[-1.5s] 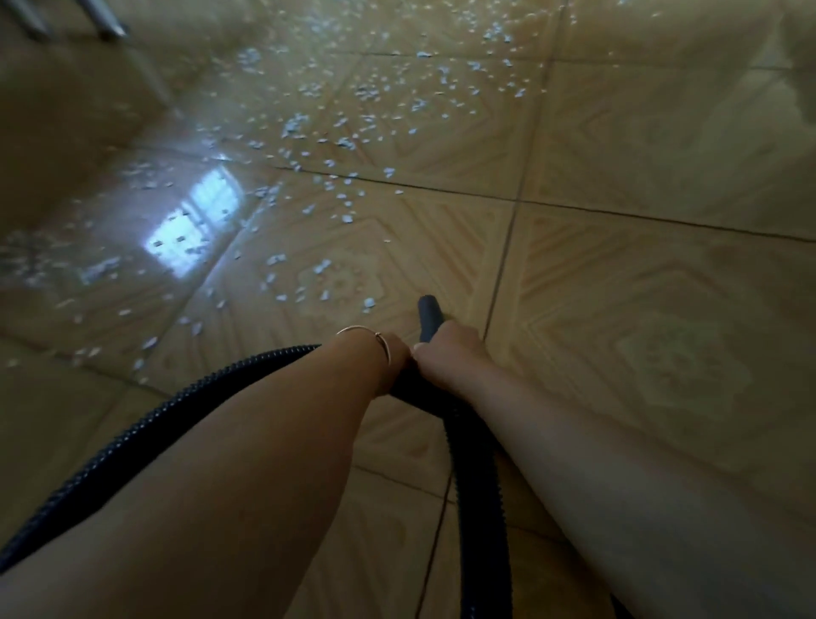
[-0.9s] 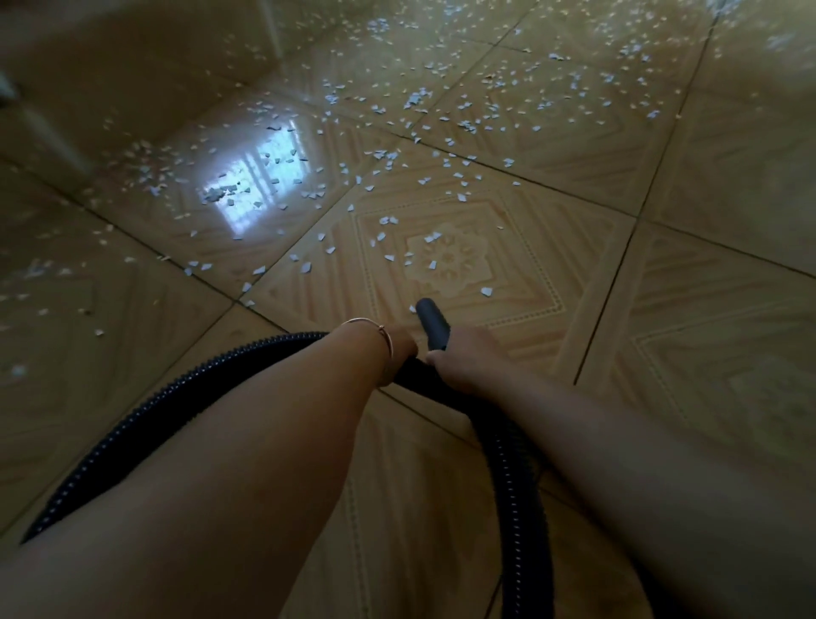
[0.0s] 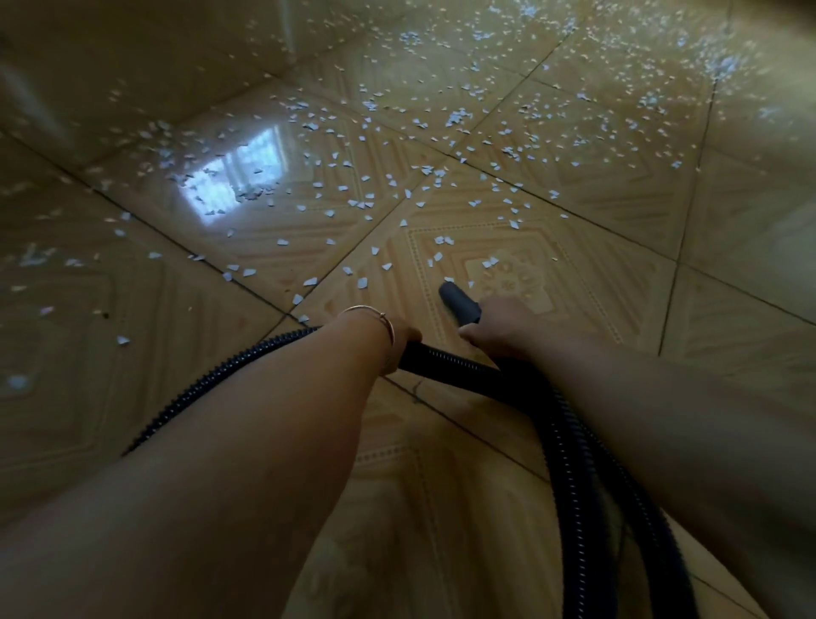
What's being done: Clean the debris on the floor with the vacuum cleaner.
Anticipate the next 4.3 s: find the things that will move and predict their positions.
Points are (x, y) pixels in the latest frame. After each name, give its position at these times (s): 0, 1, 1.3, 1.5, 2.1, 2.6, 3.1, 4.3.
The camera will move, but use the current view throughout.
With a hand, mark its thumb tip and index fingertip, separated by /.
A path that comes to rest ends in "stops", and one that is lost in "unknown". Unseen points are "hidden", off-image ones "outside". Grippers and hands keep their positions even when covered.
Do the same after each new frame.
black ribbed vacuum hose with nozzle: (453, 370) (409, 331) (366, 343) (344, 355) (318, 362) (293, 347) (249, 347) (209, 446)
left hand: (382, 360)/(414, 343) (360, 350)/(379, 306) (302, 366)/(325, 323) (283, 386)/(302, 353) (252, 392)/(281, 346) (237, 383)/(262, 340) (204, 382)/(217, 338) (115, 518)/(163, 453)
right hand: (457, 326)/(478, 323) (403, 302)/(412, 298) (369, 308)/(379, 301) (335, 324)/(344, 311) (314, 328)/(330, 315) (272, 311)/(283, 301) (218, 319)/(223, 305) (98, 351)/(116, 330)

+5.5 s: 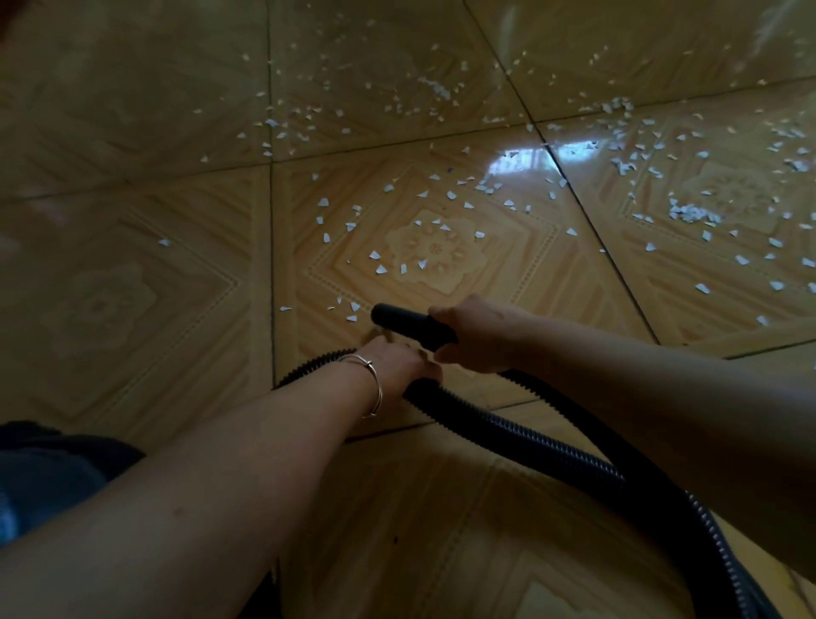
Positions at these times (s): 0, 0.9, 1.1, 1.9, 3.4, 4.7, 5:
black ribbed vacuum hose with nozzle: (504, 437) (476, 407) (470, 397) (456, 379) (634, 325) (637, 319) (786, 336)
left hand: (415, 379)/(440, 378) (382, 366)/(425, 353) (388, 359)/(426, 352) (378, 359)/(407, 339) (530, 300)/(569, 287) (570, 324)/(585, 285) (750, 279)/(703, 302)
right hand: (436, 345)/(428, 322) (409, 292)/(410, 273) (388, 313)/(386, 296) (380, 265)/(380, 252) (662, 274)/(669, 271) (638, 192)/(649, 207) (733, 155)/(729, 182)

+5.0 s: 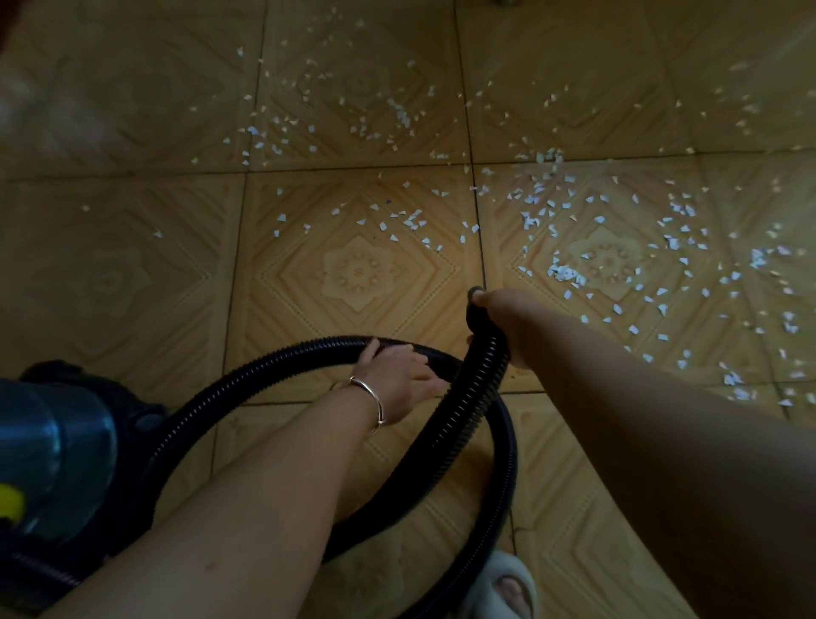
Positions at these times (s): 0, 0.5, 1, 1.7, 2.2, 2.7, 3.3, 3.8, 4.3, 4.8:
black ribbed vacuum hose with nozzle: (459, 408) (410, 490) (514, 388) (565, 319) (536, 358) (463, 431) (382, 234) (442, 254) (337, 220) (266, 102)
left hand: (440, 378)/(439, 377) (433, 481)/(437, 504) (475, 493)/(502, 436) (507, 446)/(495, 328) (372, 307)/(383, 331) (447, 188)/(441, 259) (519, 289)/(478, 286) (470, 330)/(509, 310) (175, 54)/(235, 165) outside
right hand: (471, 296)/(475, 308) (500, 308)/(511, 327) (543, 215)/(563, 242) (693, 116)/(686, 177) (740, 113)/(701, 195) (644, 137)/(624, 168) (445, 156)/(383, 150) (325, 174)/(391, 203) (399, 266)/(383, 238) (422, 233)/(417, 187)

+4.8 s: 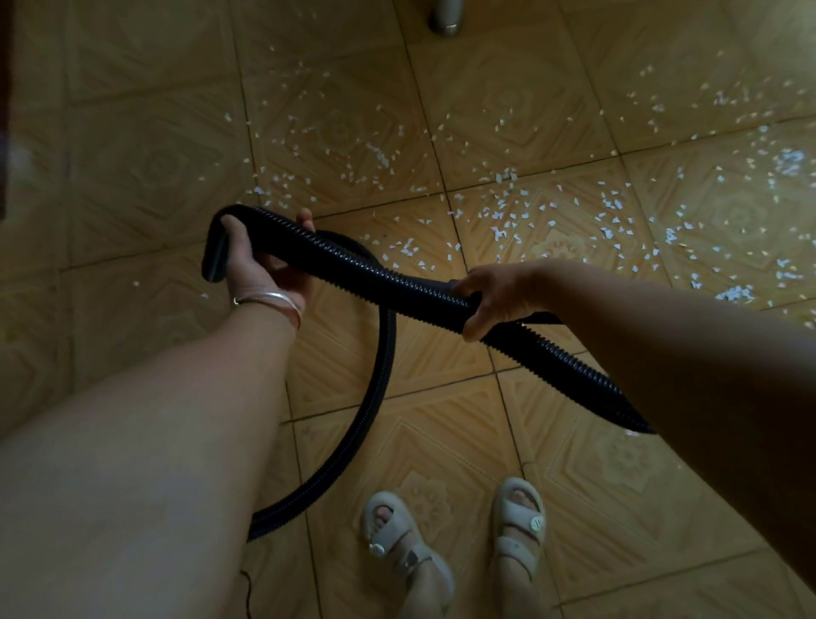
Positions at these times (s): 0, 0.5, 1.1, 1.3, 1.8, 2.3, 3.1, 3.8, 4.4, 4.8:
black ribbed vacuum hose with nozzle: (370, 281) (357, 187) (197, 123) (117, 97) (66, 112) (62, 124) (103, 118) (81, 160) (167, 230) (200, 264)
left hand: (235, 206)/(283, 210) (237, 40)/(271, 49) (103, 11)/outside outside outside outside (45, 65)/outside (24, 103)/outside (114, 159)/(81, 128) (145, 189)/(104, 157)
right hand: (461, 337)/(443, 294) (469, 283)/(445, 252) (313, 209)/(313, 180) (251, 196)/(257, 165) (203, 200)/(210, 167) (192, 211)/(189, 179) (233, 142)/(217, 128) (173, 193)/(169, 174) (213, 221)/(223, 212) (256, 235)/(246, 222)

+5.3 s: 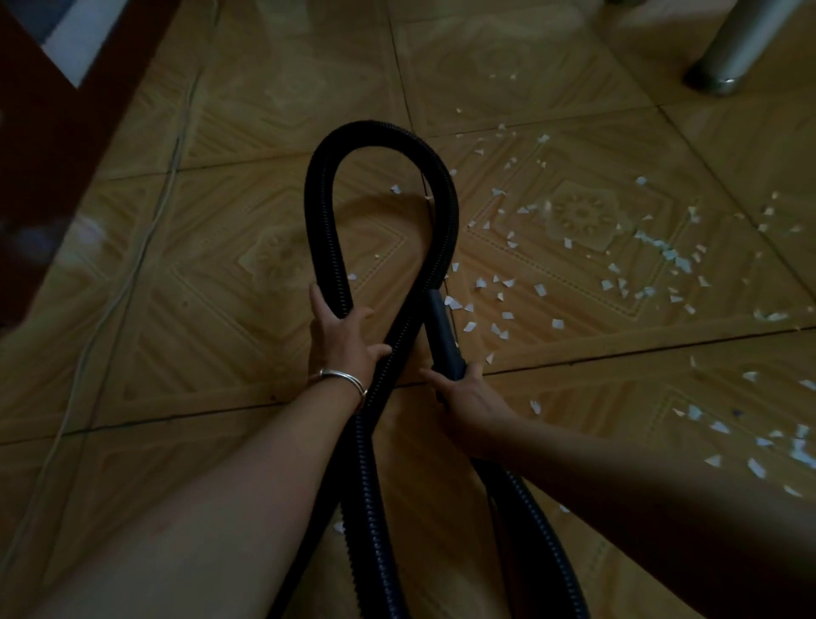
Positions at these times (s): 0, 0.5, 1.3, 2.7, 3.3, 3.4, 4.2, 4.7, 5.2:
black ribbed vacuum hose with nozzle: (363, 428) (409, 320) (361, 351) (225, 463) (208, 413) (242, 402) (341, 381) (329, 361) (284, 345)
left hand: (382, 345)/(370, 311) (413, 350)/(386, 328) (366, 397)/(345, 366) (288, 431)/(293, 358) (271, 369)/(271, 333) (307, 356)/(305, 330) (402, 311)/(383, 303) (383, 292)/(363, 289) (318, 282)/(294, 285)
right hand: (446, 406)/(416, 360) (445, 400)/(416, 355) (436, 470)/(424, 385) (331, 559)/(311, 512) (269, 496)/(272, 456) (330, 470)/(332, 433) (483, 382)/(479, 351) (457, 365)/(450, 333) (379, 340)/(381, 295)

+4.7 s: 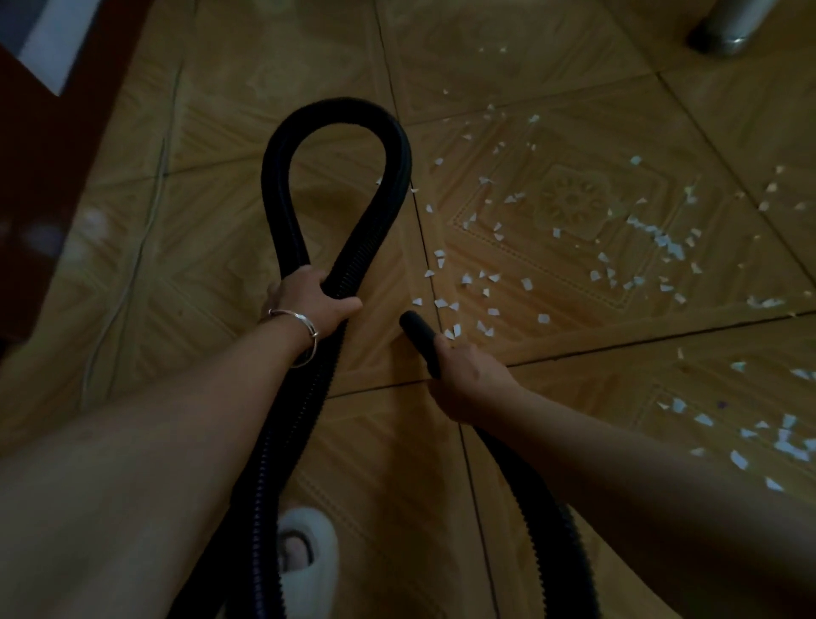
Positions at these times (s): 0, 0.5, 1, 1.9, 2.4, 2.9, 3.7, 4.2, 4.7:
black ribbed vacuum hose with nozzle: (312, 370) (271, 353) (272, 367) (327, 225) (332, 204) (335, 190) (379, 207) (407, 214) (411, 250)
left hand: (363, 299)/(343, 297) (302, 288)/(278, 292) (304, 294)/(283, 293) (349, 270)/(350, 242) (363, 234)/(361, 206) (363, 223)/(353, 186) (405, 241)/(394, 199) (428, 256)/(424, 215) (426, 297)/(430, 251)
right hand: (438, 368)/(433, 334) (363, 345)/(364, 299) (373, 300)/(378, 261) (433, 309)/(445, 277) (414, 246)/(424, 228) (399, 202)/(408, 189) (462, 264)/(473, 249) (494, 285)/(508, 263) (496, 367)/(503, 348)

